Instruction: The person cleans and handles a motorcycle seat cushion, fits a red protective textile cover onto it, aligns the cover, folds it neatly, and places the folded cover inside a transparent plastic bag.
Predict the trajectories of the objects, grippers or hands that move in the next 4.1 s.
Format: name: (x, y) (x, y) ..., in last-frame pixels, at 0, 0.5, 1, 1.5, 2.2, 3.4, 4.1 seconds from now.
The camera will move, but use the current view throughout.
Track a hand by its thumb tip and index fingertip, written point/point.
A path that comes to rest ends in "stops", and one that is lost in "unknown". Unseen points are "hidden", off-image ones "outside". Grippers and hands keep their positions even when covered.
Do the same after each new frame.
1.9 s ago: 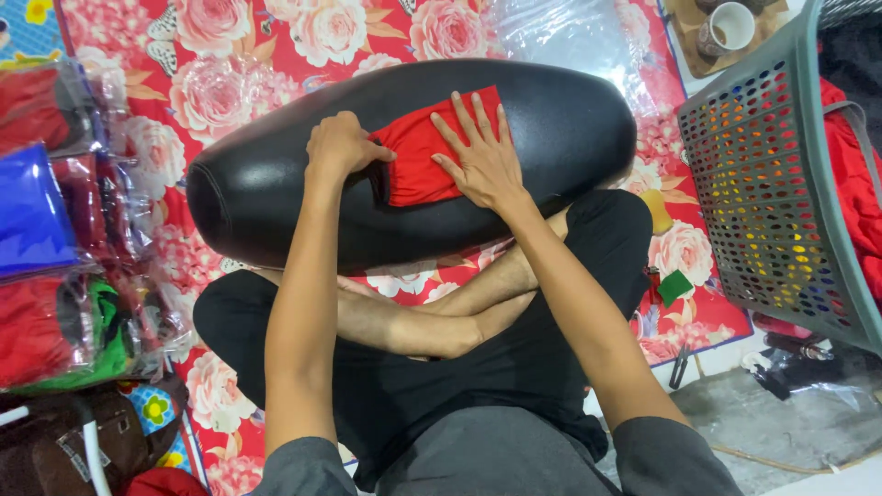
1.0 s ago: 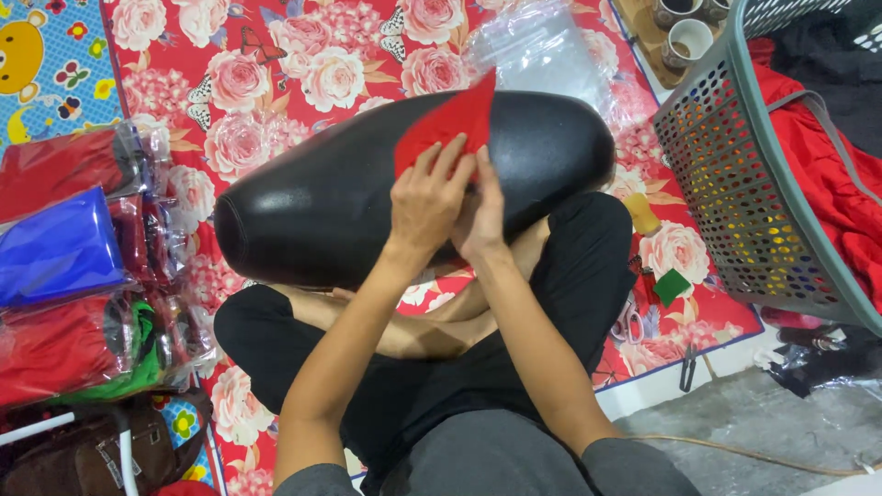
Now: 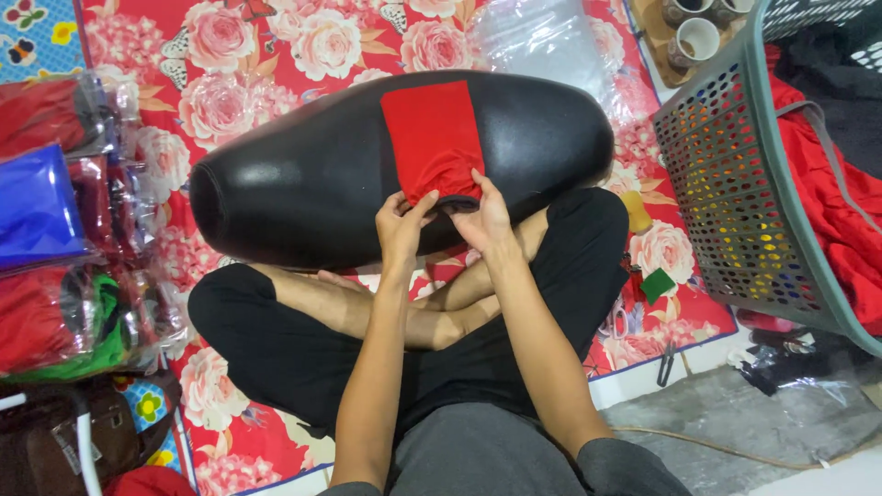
left hand: (439, 191)/(417, 188) (448, 202)/(420, 196) (350, 145)/(347, 152) (349, 160)/(350, 166) (343, 147)/(339, 152) (535, 35)/outside (517, 29)/outside
right hand: (469, 164)/(457, 164) (474, 195)/(497, 176) (567, 98)/(579, 86) (606, 99)/(610, 115) (623, 94)/(636, 131) (622, 83)/(629, 101) (619, 86)/(627, 104)

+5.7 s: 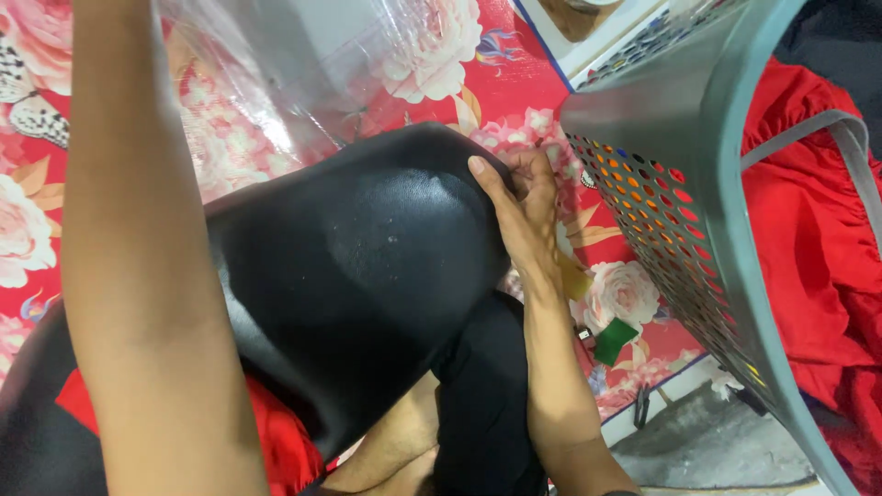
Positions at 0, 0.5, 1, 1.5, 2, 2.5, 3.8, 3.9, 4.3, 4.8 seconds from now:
transparent plastic bag: hidden hidden hidden (302, 44) (32, 322) outside outside outside outside outside
right hand: (475, 162)/(499, 166) (464, 148)/(490, 152) (461, 154)/(485, 155) (466, 155)/(491, 156) (467, 158)/(490, 159) (300, 447)/(319, 441) outside outside outside outside

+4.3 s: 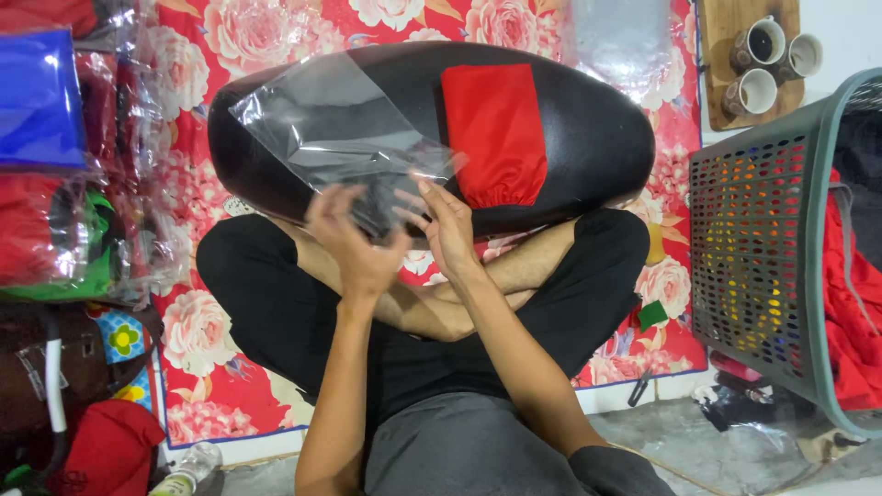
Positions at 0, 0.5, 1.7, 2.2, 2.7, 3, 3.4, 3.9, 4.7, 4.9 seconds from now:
folded red seat cover: (493, 134) (493, 134) (493, 134) (497, 131) (496, 131) (498, 131) (516, 139) (538, 174) (539, 259) (541, 240)
transparent plastic bag: (345, 138) (354, 123) (350, 121) (364, 125) stops
left hand: (395, 224)/(343, 187) (412, 201)/(412, 182) (417, 134)/(422, 110) (423, 141)/(403, 87) (494, 191)/(464, 194) (492, 169)/(471, 178) (512, 180)/(504, 191) (485, 179)/(495, 196) (493, 240)/(496, 224) (472, 208)/(474, 199)
right hand: (421, 182)/(412, 171) (461, 202)/(458, 199) (511, 182)/(533, 176) (515, 180)/(538, 178) (518, 179)/(531, 175) (519, 178)/(529, 173) (541, 184)/(536, 186) (562, 191)/(577, 189) (577, 270)/(580, 268) (570, 274)/(576, 260)

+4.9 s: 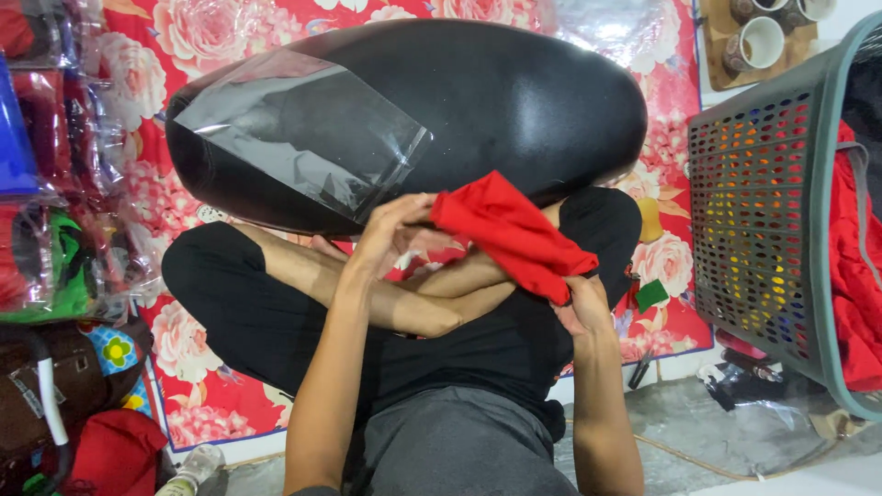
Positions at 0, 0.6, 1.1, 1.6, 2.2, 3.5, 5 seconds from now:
folded red seat cover: (513, 234) (507, 230) (496, 233) (435, 221) (416, 222) (425, 204) (402, 205)
transparent plastic bag: (303, 134) (316, 128) (313, 126) (301, 122) (295, 120) (315, 116) (310, 118)
left hand: (431, 208)/(436, 197) (395, 195)/(393, 191) (362, 178)/(360, 177) (355, 178)/(360, 171) (351, 171)/(355, 161) (368, 164)/(371, 157) (376, 187)/(370, 175)
right hand: (547, 267)/(554, 251) (528, 268)/(536, 254) (519, 268)/(529, 252) (468, 255)/(477, 234) (453, 244)/(456, 228) (471, 223)/(462, 218) (414, 229)/(430, 212)

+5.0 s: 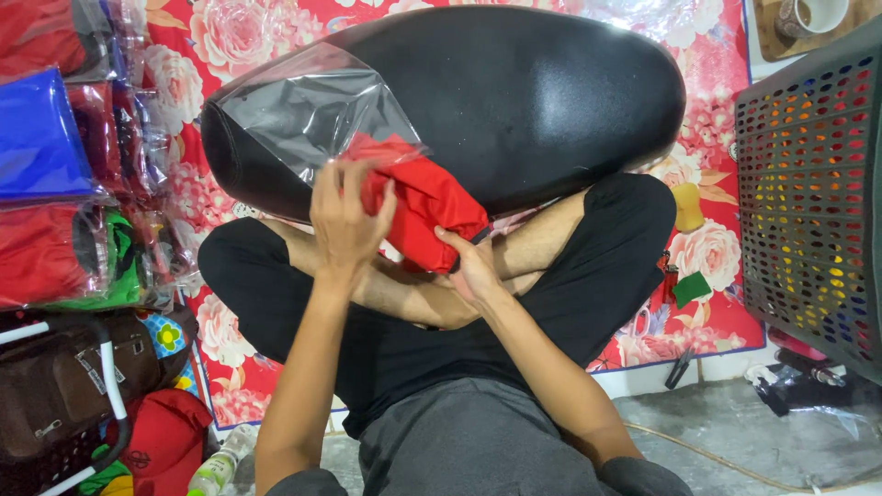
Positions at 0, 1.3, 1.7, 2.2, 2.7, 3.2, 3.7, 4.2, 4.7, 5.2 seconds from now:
folded red seat cover: (418, 197) (397, 189) (401, 176) (487, 118) (469, 167) (435, 127) (419, 123) (419, 118) (414, 124) (419, 116)
transparent plastic bag: (320, 113) (320, 127) (320, 136) (447, 116) (428, 133) (427, 129) (422, 129) (427, 125) (420, 132) (427, 126)
left hand: (387, 180)/(380, 168) (388, 199)/(380, 190) (363, 192)/(362, 189) (491, 218)/(484, 211) (477, 217)/(475, 218) (485, 219)/(481, 220) (481, 227)/(480, 226) (477, 232)/(477, 232) (474, 236)/(460, 228) (452, 189)/(448, 190)
right hand: (429, 221)/(446, 203) (419, 230)/(428, 213) (423, 214)/(433, 197) (515, 197)/(517, 192) (497, 205)/(509, 192) (470, 156)/(471, 161) (476, 146)/(468, 147) (490, 129)/(473, 133) (489, 130)/(489, 160) (494, 134)/(476, 143)

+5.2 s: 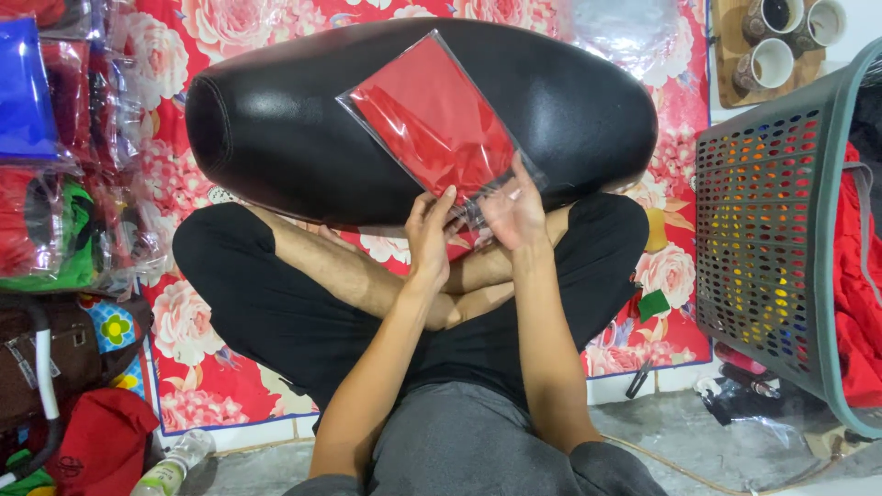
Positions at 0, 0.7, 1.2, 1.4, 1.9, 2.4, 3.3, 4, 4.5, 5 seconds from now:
folded red seat cover: (433, 116) (434, 117) (433, 115) (434, 116) (442, 129) (416, 155) (348, 156) (224, 227) (55, 207) outside
transparent plastic bag: (440, 127) (439, 128) (440, 128) (441, 129) (447, 141) (419, 169) (343, 173) (207, 245) (16, 225) outside
left hand: (455, 191)/(448, 192) (462, 194)/(451, 193) (460, 196)/(454, 195) (475, 192)/(459, 185) (469, 199)/(457, 192) (407, 217)/(406, 210) (321, 255)/(347, 237) (305, 247)/(290, 236) (142, 243)/(121, 226) outside
right hand: (509, 140)/(490, 146) (512, 162)/(510, 162) (512, 177)/(519, 174) (531, 191)/(535, 192) (546, 197)/(500, 202) (505, 176)/(453, 193) (336, 189)/(349, 185) (196, 265)/(210, 246) (239, 331)/(202, 312) (408, 277)/(385, 269)

